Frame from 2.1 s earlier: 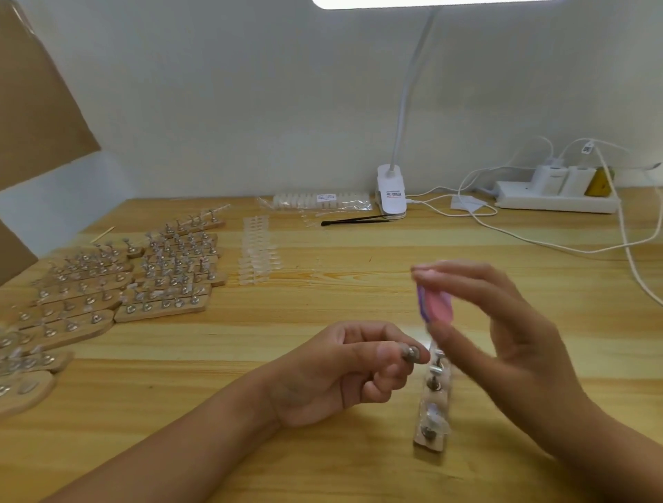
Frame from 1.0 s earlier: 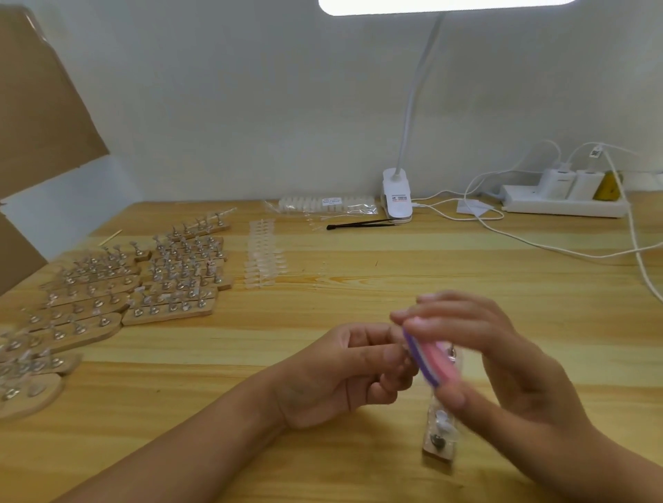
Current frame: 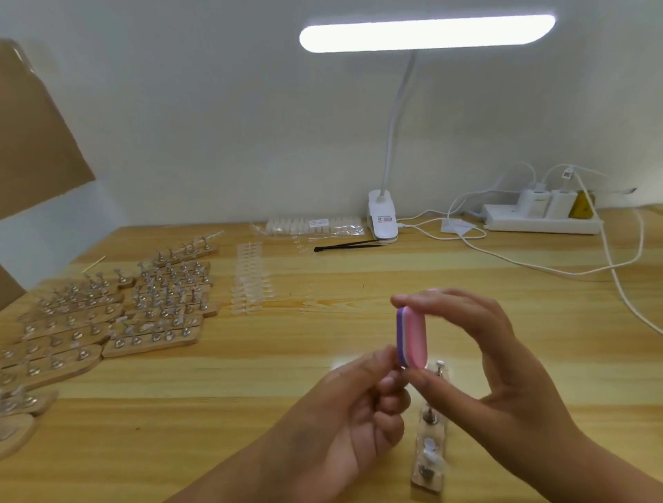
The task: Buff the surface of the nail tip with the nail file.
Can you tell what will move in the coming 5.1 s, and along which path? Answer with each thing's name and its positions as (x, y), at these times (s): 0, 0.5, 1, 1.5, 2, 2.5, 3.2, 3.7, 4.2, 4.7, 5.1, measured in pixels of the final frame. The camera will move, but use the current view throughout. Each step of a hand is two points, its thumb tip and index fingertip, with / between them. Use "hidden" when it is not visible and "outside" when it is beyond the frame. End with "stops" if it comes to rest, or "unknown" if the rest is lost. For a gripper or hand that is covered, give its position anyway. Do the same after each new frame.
pink and purple nail buffer: (412, 337) (422, 378) (425, 354) (410, 361) (420, 344) (413, 346) (409, 345) (408, 345) (392, 348) (404, 348) (395, 358)
small clear nail tip on metal stand: (395, 362) (397, 351) (399, 342) (389, 340) (401, 360) (410, 371) (403, 368) (400, 366) (413, 382) (415, 377) hidden
left hand: (399, 366)/(415, 370) (393, 348)/(401, 367) (394, 351)/(411, 370) (396, 350)/(401, 373) (410, 362)/(417, 379) (421, 374)/(420, 395) (408, 368)/(419, 386) (404, 362)/(415, 378) (415, 369)/(424, 384) (411, 369)/(423, 380) (420, 377)/(431, 381)
right hand: (408, 364)/(406, 298) (402, 407)/(413, 331) (418, 387)/(409, 329) (403, 397)/(396, 332) (418, 367)/(414, 299) (416, 368)/(398, 313) (424, 363)/(389, 326) (422, 358)/(386, 319) (414, 359)/(373, 328) (422, 350)/(379, 333) (412, 356)/(369, 342)

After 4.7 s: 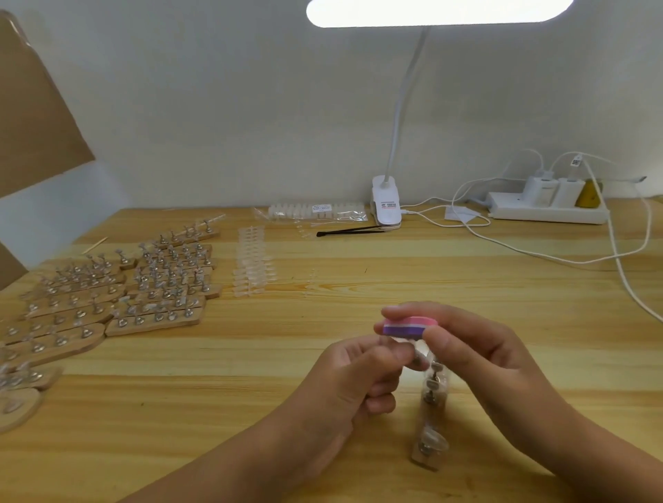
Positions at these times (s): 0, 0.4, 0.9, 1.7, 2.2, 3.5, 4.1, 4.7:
pink and purple nail buffer: (409, 328) (400, 337) (407, 336) (416, 320) (410, 343) (404, 355) (466, 289) (496, 361)
small clear nail tip on metal stand: (418, 357) hidden hidden hidden hidden hidden (405, 353) (405, 404)
left hand: (415, 349)/(427, 360) (425, 357)/(435, 361) (399, 327)/(401, 349) (417, 340)/(415, 355) (414, 344)/(418, 356) (407, 339)/(416, 353) (413, 338)/(418, 373) (417, 352)/(417, 379)
right hand: (427, 330)/(384, 312) (417, 336)/(373, 322) (403, 359)/(400, 309) (402, 352)/(420, 301) (389, 374)/(408, 323) (381, 374)/(401, 335) (470, 284)/(477, 298) (440, 378)/(447, 382)

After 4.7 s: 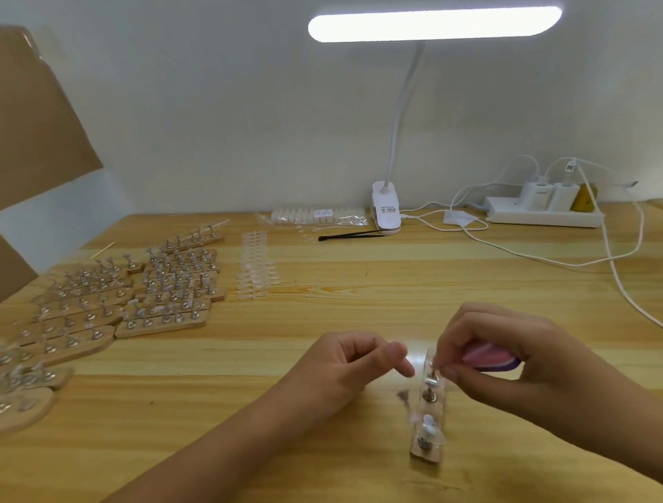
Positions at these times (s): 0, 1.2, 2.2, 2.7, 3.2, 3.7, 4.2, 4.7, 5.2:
pink and purple nail buffer: (489, 357) (504, 344) (491, 383) (508, 380) (507, 311) (465, 358) (485, 359) (478, 334) (437, 363)
small clear nail tip on metal stand: (404, 398) (416, 356) (435, 407) stops
large clear nail tip on metal stand: (428, 438) (428, 438) (428, 438) (432, 438) (439, 409) (429, 352) (444, 365) (424, 360) (415, 351)
left hand: (414, 349)/(415, 376) (414, 368)/(412, 352) (435, 416)/(433, 403) (431, 453)/(431, 426) (448, 412)/(433, 404) (426, 367)/(420, 361) (436, 367)/(439, 361) (426, 364)/(432, 371) (424, 359)/(424, 364)
right hand: (437, 374)/(443, 377) (459, 360)/(450, 338) (448, 399)/(446, 402) (461, 399)/(444, 347) (502, 294)/(470, 299) (426, 379)/(420, 360) (436, 365)/(434, 360) (490, 357)/(440, 322) (430, 380)/(409, 320)

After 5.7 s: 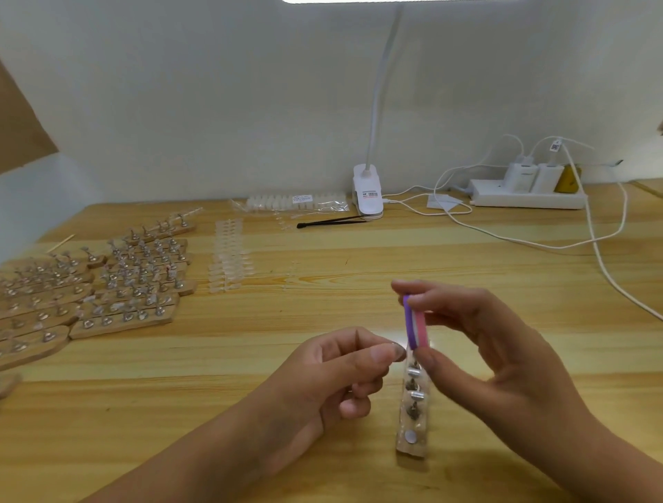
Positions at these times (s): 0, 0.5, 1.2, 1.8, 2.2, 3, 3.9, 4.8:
pink and purple nail buffer: (415, 323) (416, 363) (426, 331) (416, 362) (431, 330) (413, 353) (402, 360) (402, 381)
large clear nail tip on metal stand: (397, 353) (390, 347) (392, 343) (391, 344) (393, 345) (388, 346) (377, 363) (382, 379)
left hand: (396, 357)/(400, 363) (394, 360)/(398, 359) (391, 350)/(400, 354) (396, 355)/(395, 359) (394, 356)/(395, 359) (402, 368)/(394, 364) (384, 357)/(360, 329) (385, 367)/(366, 346)
right hand: (422, 355)/(412, 309) (420, 368)/(400, 329) (431, 351)/(414, 314) (418, 368)/(400, 328) (431, 349)/(414, 310) (423, 363)/(399, 327) (409, 371)/(389, 339) (398, 395)/(395, 351)

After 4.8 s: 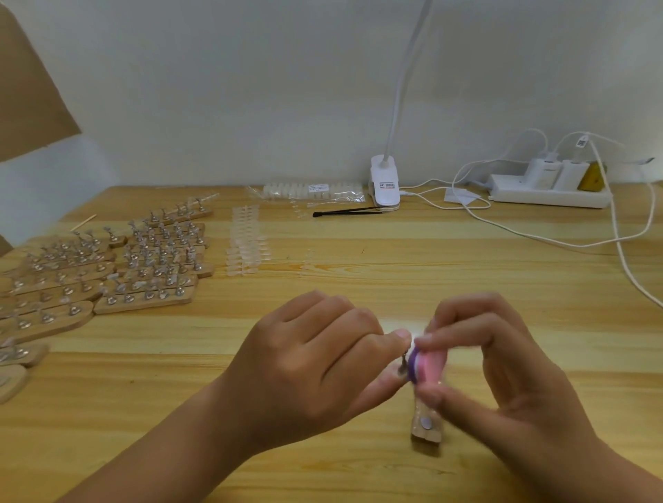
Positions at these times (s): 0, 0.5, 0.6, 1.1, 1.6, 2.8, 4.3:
pink and purple nail buffer: (427, 365) (431, 349) (419, 380) (434, 350) (431, 346) (443, 357) (442, 363)
left hand: (407, 352)/(389, 330) (403, 353)/(386, 331) (405, 355)/(388, 331) (414, 359)/(393, 337) (408, 348)/(388, 327) (425, 366)/(400, 328) (418, 364)/(394, 328)
right hand: (423, 378)/(420, 336) (420, 376)/(417, 337) (415, 386)/(413, 343) (424, 367)/(438, 335) (436, 363)/(435, 337) (464, 344)/(433, 343) (462, 388)/(431, 352)

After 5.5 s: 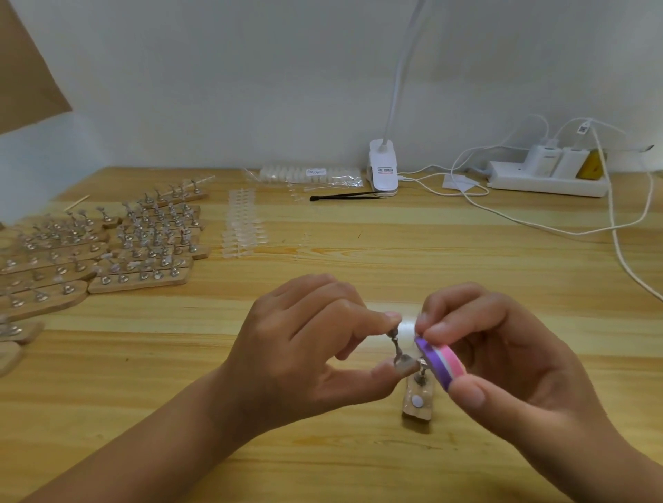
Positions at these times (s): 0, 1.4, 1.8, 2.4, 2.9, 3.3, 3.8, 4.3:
pink and purple nail buffer: (440, 363) (425, 349) (463, 307) (489, 331) (487, 319) (463, 343) (481, 326) (438, 326)
large clear nail tip on metal stand: (401, 355) (402, 351) (412, 334) (423, 339) (445, 309) (429, 347) (421, 340) (412, 338)
left hand: (411, 336)/(385, 304) (412, 344)/(386, 305) (430, 366)/(407, 329) (438, 325)/(418, 358) (438, 382)/(420, 268) (441, 359)/(423, 305) (429, 346)/(421, 299) (420, 343)/(407, 303)
right hand: (448, 369)/(427, 336) (452, 352)/(426, 327) (493, 315)/(467, 289) (426, 349)/(430, 316) (446, 338)/(443, 333) (427, 362)/(425, 358) (489, 324)/(426, 306) (436, 349)/(437, 307)

